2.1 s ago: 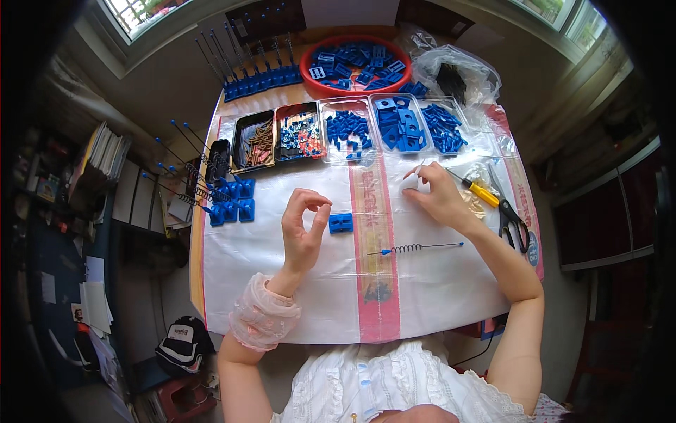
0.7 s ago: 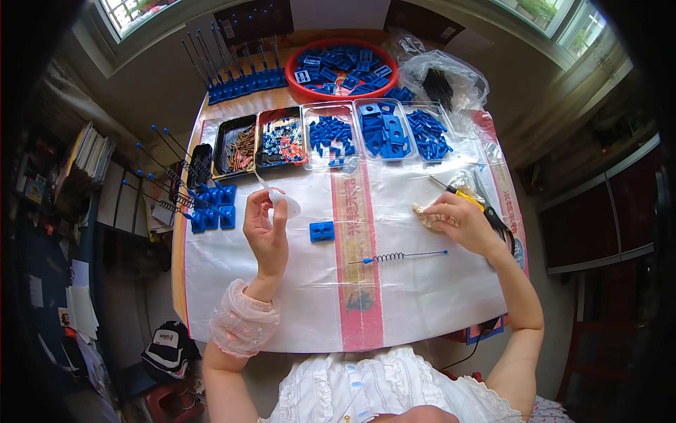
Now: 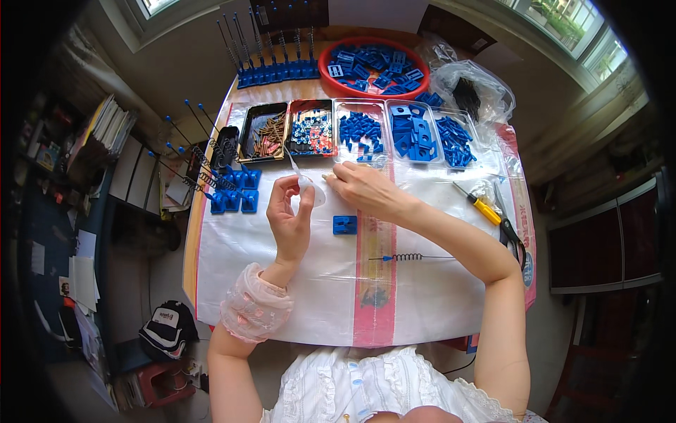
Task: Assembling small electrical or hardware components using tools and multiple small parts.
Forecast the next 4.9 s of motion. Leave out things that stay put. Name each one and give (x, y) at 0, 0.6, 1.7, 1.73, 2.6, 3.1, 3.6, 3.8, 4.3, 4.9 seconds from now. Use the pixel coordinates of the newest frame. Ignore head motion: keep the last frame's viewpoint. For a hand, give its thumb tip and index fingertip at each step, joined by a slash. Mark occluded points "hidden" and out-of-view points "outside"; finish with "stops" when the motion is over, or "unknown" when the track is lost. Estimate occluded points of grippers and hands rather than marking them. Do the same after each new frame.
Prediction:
white glue bottle with thin nozzle: (311, 192) (314, 194) (316, 197) (317, 197) (317, 197) (318, 197) (320, 199) (321, 198) (321, 197) (398, 227)
crumpled beige tissue: (328, 178) (433, 193) (400, 222) (400, 222) (428, 227) (406, 214) (473, 197) (455, 224) (450, 220) (477, 227)
left hand: (309, 189)/(301, 179) (314, 189)/(306, 180) (317, 192)/(311, 183) (316, 191)/(310, 182) (317, 193)/(311, 183) (318, 192)/(311, 183) (320, 194)/(313, 184) (320, 192)/(313, 182) (320, 192)/(313, 183) (394, 228)/(386, 216)
right hand: (344, 189)/(330, 175) (438, 200)/(432, 185) (419, 230)/(404, 218) (417, 231)/(402, 220) (442, 233)/(431, 227) (420, 222)/(406, 212) (475, 205)/(472, 193) (462, 226)/(459, 221) (456, 220)/(454, 214) (405, 255)/(402, 217)

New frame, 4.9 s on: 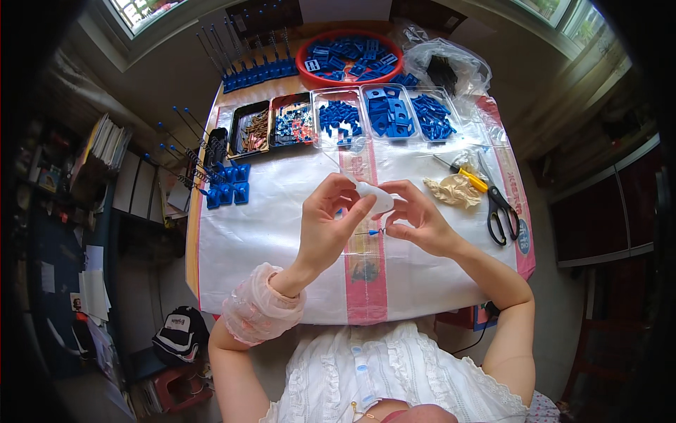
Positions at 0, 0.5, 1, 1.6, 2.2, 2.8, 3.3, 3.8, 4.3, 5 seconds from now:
white glue bottle with thin nozzle: (375, 198) (399, 191) (416, 185) (392, 202) (405, 201) (398, 200) (428, 182) (418, 187) (418, 196) (419, 200)
left hand: (371, 199)/(363, 189) (397, 195)/(388, 182) (309, 200)/(307, 194) (385, 198)/(388, 194) (394, 194)/(394, 192) (389, 199)/(398, 182) (309, 213)/(310, 202) (335, 217)/(331, 197) (337, 220)/(334, 200) (338, 221)/(333, 204)
right hand: (387, 225)/(381, 190) (400, 201)/(396, 188) (426, 180)/(414, 178) (404, 198)/(388, 196) (396, 215)/(400, 192) (414, 195)/(395, 196) (436, 174)/(427, 178) (424, 179)/(426, 187) (418, 190)/(419, 190) (421, 195)/(423, 196)

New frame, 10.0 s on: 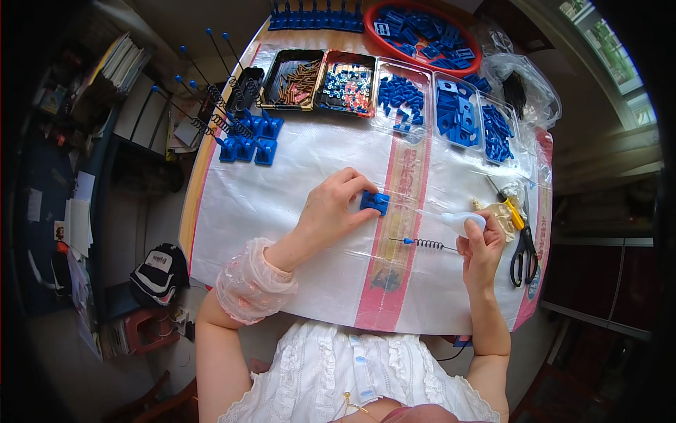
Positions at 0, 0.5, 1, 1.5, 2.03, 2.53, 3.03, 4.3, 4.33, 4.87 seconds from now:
white glue bottle with thin nozzle: (464, 223) (467, 221) (479, 216) (474, 219) (465, 220) stops
left hand: (373, 213)/(372, 194) (373, 212)/(372, 193) (372, 213)/(371, 189) (365, 214)/(357, 180) (366, 212)/(358, 189) unknown
right hand: (468, 219)/(469, 220) (471, 218)/(472, 219) (480, 213)/(480, 215) (480, 216)/(477, 216) (469, 217)/(468, 218) stops

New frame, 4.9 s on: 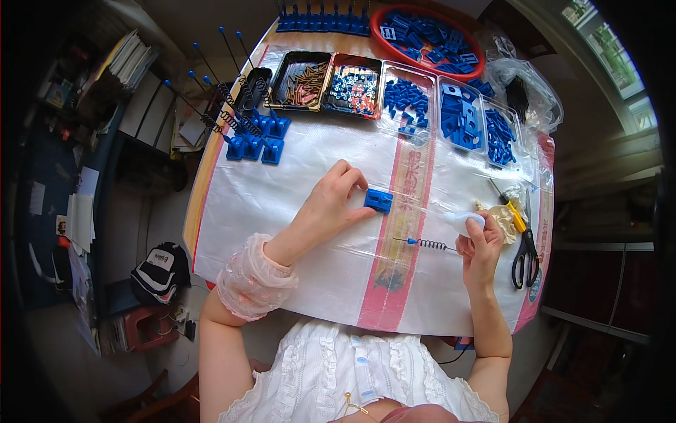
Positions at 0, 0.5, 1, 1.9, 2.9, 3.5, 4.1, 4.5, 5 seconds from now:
white glue bottle with thin nozzle: (465, 221) (492, 212) (531, 208) (481, 179) (475, 180) stops
right hand: (470, 219)/(469, 218) (503, 211)/(487, 205) (530, 211)/(526, 194) (468, 183)/(475, 172) (464, 184)/(477, 183) (463, 187)/(473, 175) (464, 187)/(474, 173) (484, 205)/(500, 188) (424, 245)/(428, 234)

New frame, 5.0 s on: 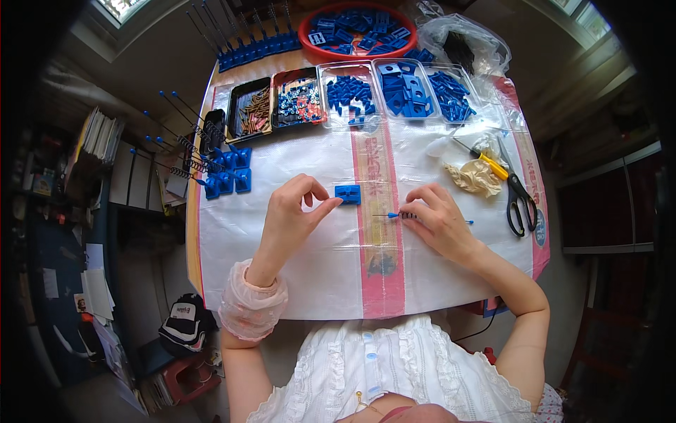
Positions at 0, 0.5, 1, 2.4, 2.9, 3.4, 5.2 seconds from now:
coiled antenna rod with blue tips: (414, 217) (427, 220) (404, 182) (381, 152) (376, 159) stops
left hand: (336, 206)/(325, 192) (377, 232)/(378, 219) (373, 220)/(381, 213) (347, 210)/(341, 185) stops
right hand: (407, 223)/(407, 211) (416, 227)/(410, 217) (399, 237)/(402, 206) (359, 178)/(359, 164) (357, 183)/(356, 167) stops

